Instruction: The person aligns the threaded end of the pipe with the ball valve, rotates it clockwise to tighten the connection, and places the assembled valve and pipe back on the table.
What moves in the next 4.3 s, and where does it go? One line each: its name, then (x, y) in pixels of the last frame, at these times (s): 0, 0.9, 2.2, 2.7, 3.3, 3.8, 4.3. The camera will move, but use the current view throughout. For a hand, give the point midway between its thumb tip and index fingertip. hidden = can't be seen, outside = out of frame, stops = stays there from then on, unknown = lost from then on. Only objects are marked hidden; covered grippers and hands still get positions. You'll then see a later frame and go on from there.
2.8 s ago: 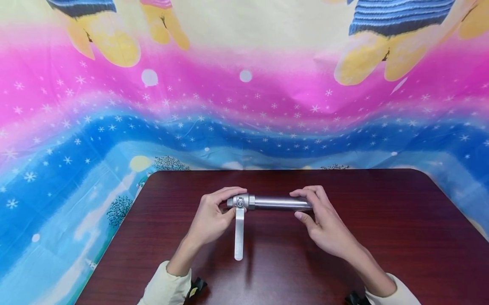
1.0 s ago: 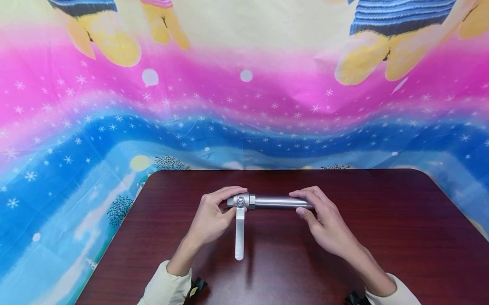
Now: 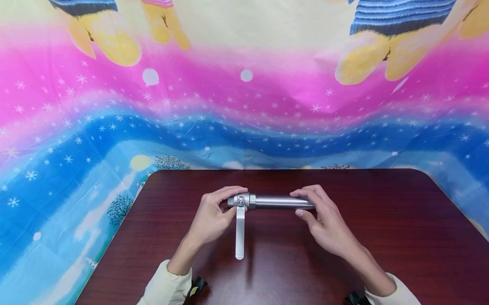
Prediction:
steel ball valve with lever handle: (241, 209) (241, 209) (240, 210) (241, 210) (242, 212) (243, 216) (244, 220)
threaded steel pipe: (286, 202) (286, 202) (285, 202) (286, 202) (287, 204) (287, 209) (286, 214)
left hand: (244, 200) (244, 201) (245, 200) (244, 201) (246, 203) (247, 208) (248, 213)
right hand: (297, 204) (296, 201) (296, 202) (297, 203) (297, 206) (297, 212) (295, 216)

